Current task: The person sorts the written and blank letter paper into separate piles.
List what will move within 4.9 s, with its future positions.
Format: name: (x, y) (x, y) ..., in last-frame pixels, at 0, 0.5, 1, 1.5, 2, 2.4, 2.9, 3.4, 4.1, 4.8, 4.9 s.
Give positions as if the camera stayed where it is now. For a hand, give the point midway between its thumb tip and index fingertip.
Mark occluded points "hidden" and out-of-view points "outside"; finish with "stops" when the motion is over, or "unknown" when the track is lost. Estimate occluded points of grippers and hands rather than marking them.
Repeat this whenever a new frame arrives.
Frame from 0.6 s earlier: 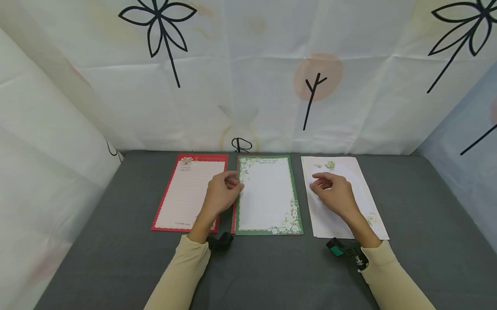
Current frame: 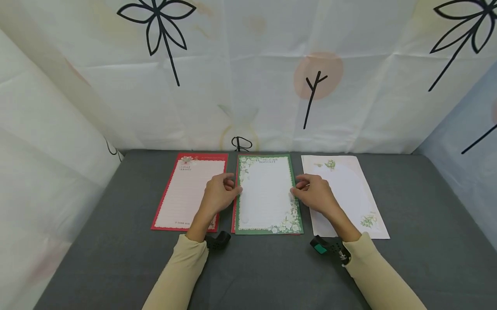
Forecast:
green-bordered letter paper: (267, 194) (267, 194) (266, 193) (266, 192) (265, 192) (266, 193) (265, 193) (261, 190) (233, 185) (200, 188) (197, 188)
left hand: (237, 183) (238, 188) (238, 188) (238, 189) (237, 188) (238, 186) (238, 184) (232, 182) (201, 177) (169, 178) (166, 179)
right hand: (294, 184) (292, 188) (292, 187) (292, 184) (292, 182) (292, 182) (290, 180) (288, 177) (261, 175) (225, 178) (223, 179)

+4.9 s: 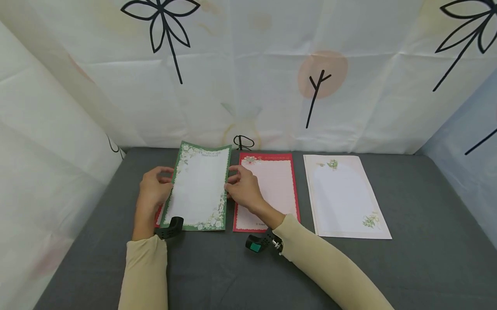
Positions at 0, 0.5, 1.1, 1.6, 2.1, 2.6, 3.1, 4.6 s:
left hand: (168, 178) (161, 181) (165, 181) (167, 181) (165, 181) (172, 171) (205, 170) (240, 186)
right hand: (225, 177) (218, 182) (218, 182) (219, 181) (221, 181) (231, 177) (258, 175) (292, 189)

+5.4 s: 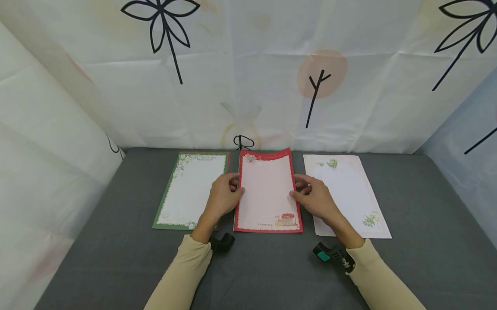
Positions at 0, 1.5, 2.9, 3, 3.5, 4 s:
red-bordered letter paper: (267, 191) (280, 183) (335, 181) (338, 184) (343, 193) (343, 195)
left hand: (241, 183) (248, 176) (305, 173) (307, 175) (312, 184) (312, 190)
right hand: (292, 186) (309, 176) (365, 175) (368, 177) (373, 184) (371, 186)

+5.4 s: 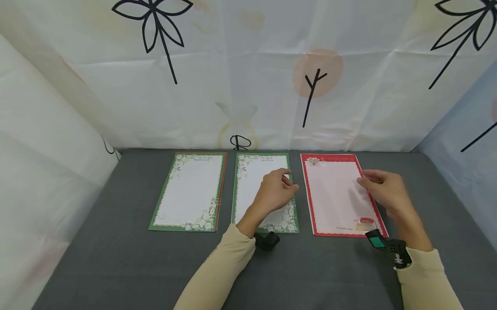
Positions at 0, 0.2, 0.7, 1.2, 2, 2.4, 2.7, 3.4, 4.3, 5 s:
green-bordered letter paper: (264, 192) (264, 192) (264, 192) (264, 192) (264, 192) (264, 192) (263, 192) (264, 192) (262, 187) (229, 178)
left hand: (295, 179) (279, 177) (248, 174) (243, 174) (240, 179) (239, 183) (238, 185) (238, 184) (232, 181) (195, 171)
right hand: (360, 175) (351, 174) (328, 177) (308, 177) (290, 181) (289, 184) (288, 186) (289, 185) (290, 178) (257, 172)

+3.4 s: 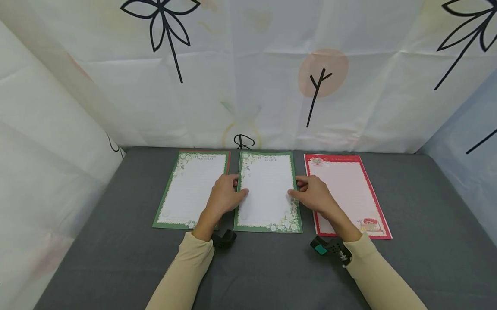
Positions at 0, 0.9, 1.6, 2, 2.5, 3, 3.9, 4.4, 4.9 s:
green-bordered letter paper: (267, 191) (266, 186) (233, 177) (210, 175) (196, 181) (195, 188) stops
left hand: (242, 183) (236, 180) (199, 169) (177, 169) (164, 175) (163, 181) (167, 179) (186, 169) (216, 170)
right hand: (292, 185) (294, 178) (261, 171) (240, 168) (223, 173) (220, 180) (223, 180) (240, 178) (267, 176)

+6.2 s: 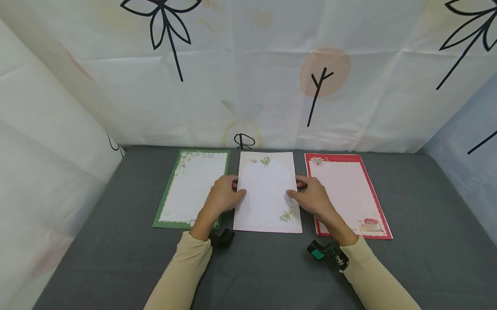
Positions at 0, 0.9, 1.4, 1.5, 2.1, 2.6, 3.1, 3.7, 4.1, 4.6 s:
white floral letter paper: (267, 191) (269, 187) (279, 185) (283, 183) (316, 176) (338, 187) (341, 193) stops
left hand: (241, 185) (240, 178) (248, 176) (251, 174) (283, 170) (307, 177) (312, 185) (310, 186) (308, 184) (278, 176)
right hand: (292, 185) (298, 178) (308, 175) (313, 173) (348, 168) (367, 178) (373, 184) (372, 185) (374, 181) (360, 174)

